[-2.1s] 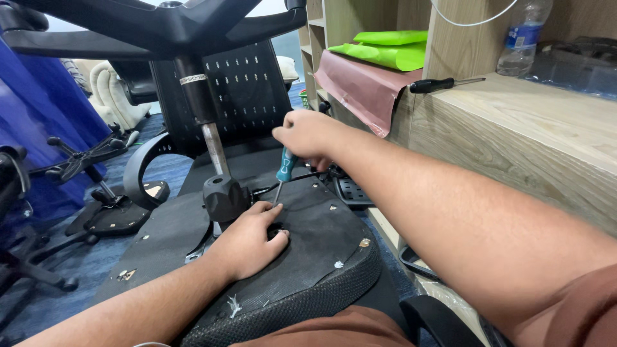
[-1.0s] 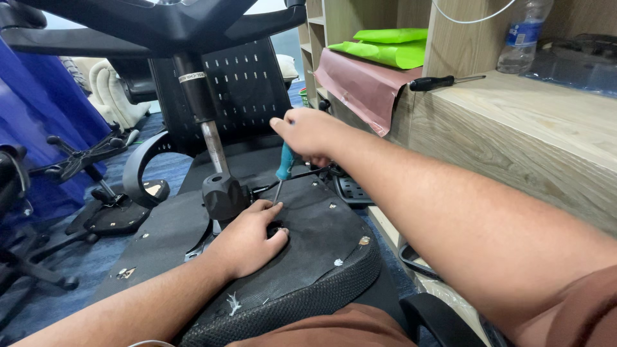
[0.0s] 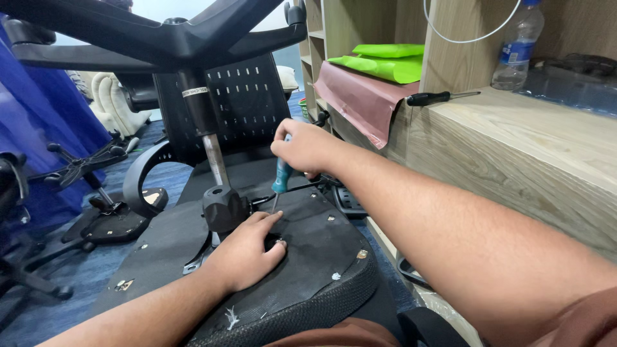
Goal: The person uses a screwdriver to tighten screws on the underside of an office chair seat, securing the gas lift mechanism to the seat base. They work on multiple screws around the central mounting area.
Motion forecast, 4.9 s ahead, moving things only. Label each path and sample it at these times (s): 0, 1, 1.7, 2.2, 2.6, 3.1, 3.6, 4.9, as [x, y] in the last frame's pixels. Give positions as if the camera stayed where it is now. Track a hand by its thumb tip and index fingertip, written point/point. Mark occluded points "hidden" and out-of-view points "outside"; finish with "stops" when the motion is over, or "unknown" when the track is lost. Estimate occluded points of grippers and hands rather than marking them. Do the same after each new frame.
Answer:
teal-handled screwdriver: [281, 178] [294, 186] [298, 188] [294, 187] stops
left hand: [281, 246]/[278, 214] [278, 247]/[281, 221] stops
right hand: [276, 148]/[281, 147] [294, 151]/[308, 151] [304, 155]/[305, 152] [300, 155]/[311, 158] [295, 149]/[306, 153] [290, 143]/[304, 157] [298, 155]/[304, 154] [292, 147]/[294, 150]

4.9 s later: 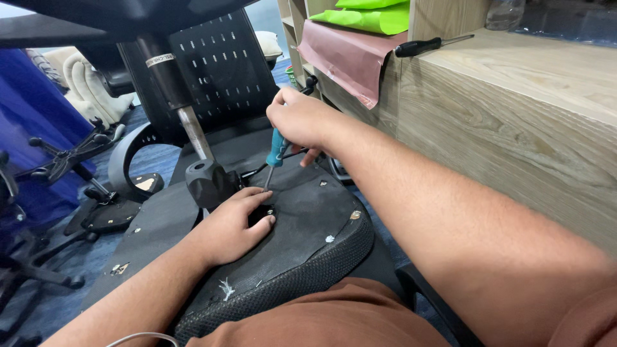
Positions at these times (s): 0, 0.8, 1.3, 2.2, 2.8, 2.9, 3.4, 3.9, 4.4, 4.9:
right hand: [270, 113]/[273, 116] [267, 120]/[270, 118] [277, 117]/[285, 121] [263, 112]/[282, 125] [268, 115]/[274, 118] [271, 114]/[288, 120] [268, 117]/[277, 117] [273, 125]/[279, 114] [277, 128]/[287, 120] [261, 109]/[277, 112]

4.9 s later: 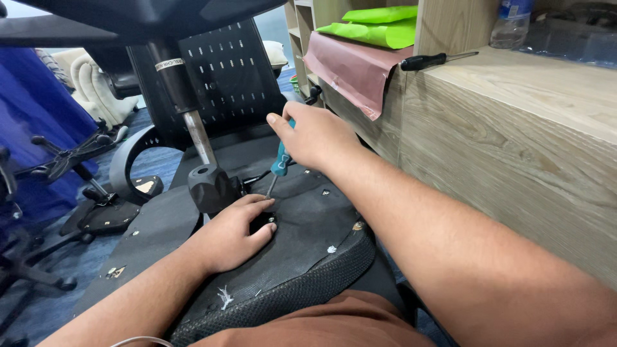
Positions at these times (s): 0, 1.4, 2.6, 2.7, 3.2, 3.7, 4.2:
teal-handled screwdriver: [281, 163] [280, 162] [286, 165] [286, 166] [274, 163] [205, 173] [128, 180]
left hand: [272, 226]/[271, 202] [273, 227]/[271, 202] [271, 230]/[272, 205] [271, 229]/[272, 205] [268, 219]/[266, 194] [223, 173]/[223, 167] [120, 154]/[134, 170]
right hand: [268, 116]/[284, 120] [277, 129]/[286, 127] [293, 131]/[300, 135] [277, 120]/[294, 127] [270, 135]/[280, 114] [193, 165]/[190, 120] [242, 232]/[246, 207]

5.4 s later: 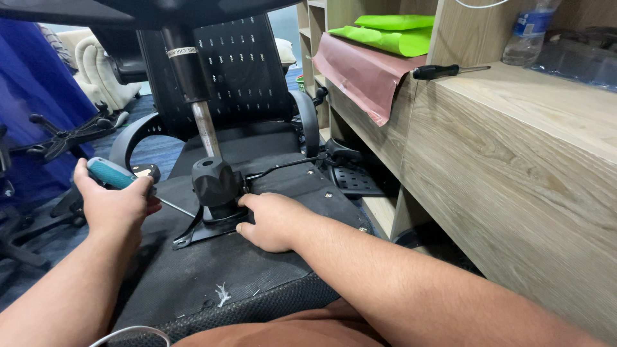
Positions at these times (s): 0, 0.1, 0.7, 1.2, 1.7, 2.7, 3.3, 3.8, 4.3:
teal-handled screwdriver: [138, 187] [136, 186] [131, 198] [130, 196] [133, 196] [129, 203] [131, 199] stops
left hand: [150, 177]/[88, 160] [141, 171]/[88, 159] [62, 165]/[81, 169] [63, 164]/[82, 165] [75, 164]/[79, 160] [53, 164]/[77, 173] [68, 172]/[80, 166] [101, 159]/[67, 174] [90, 160]/[98, 175]

